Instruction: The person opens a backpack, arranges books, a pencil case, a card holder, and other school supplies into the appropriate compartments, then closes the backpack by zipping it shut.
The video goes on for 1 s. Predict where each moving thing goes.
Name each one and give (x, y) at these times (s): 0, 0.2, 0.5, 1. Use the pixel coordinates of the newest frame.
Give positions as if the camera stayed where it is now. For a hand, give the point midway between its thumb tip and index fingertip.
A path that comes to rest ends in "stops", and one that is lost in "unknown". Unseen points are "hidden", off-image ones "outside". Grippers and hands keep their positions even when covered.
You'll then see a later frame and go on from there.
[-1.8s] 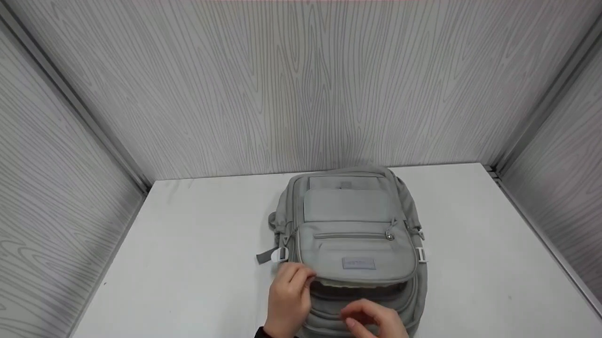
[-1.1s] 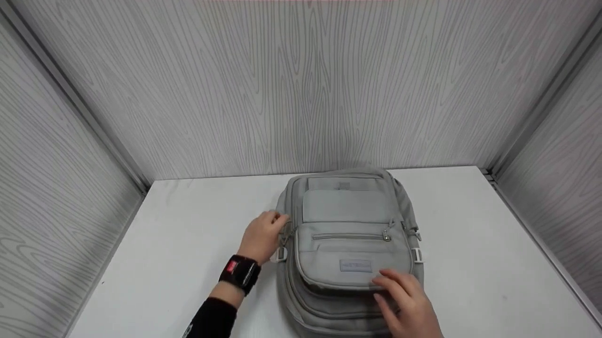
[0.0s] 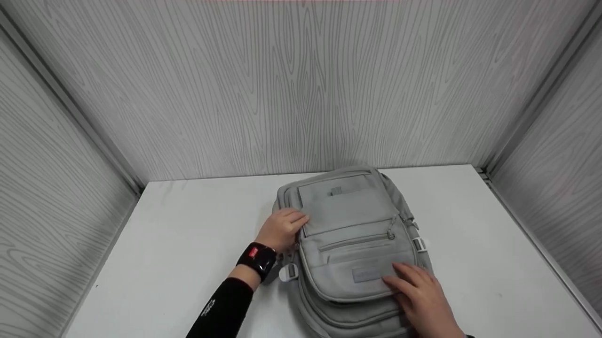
left hand: (300, 214) (298, 224) (292, 239) (319, 261)
right hand: (386, 280) (404, 265) (407, 258) (353, 291)

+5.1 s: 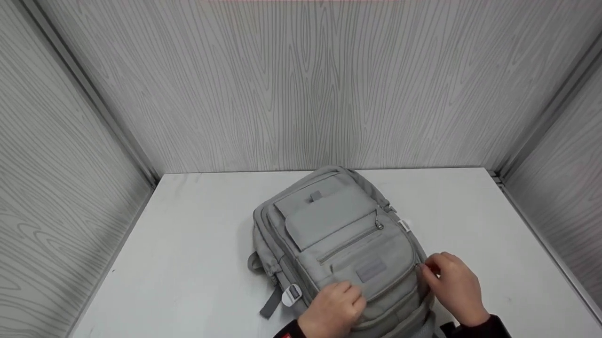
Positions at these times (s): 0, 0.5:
gray backpack: (345, 252) (331, 252)
left hand: (349, 296) (305, 294)
right hand: (419, 264) (400, 262)

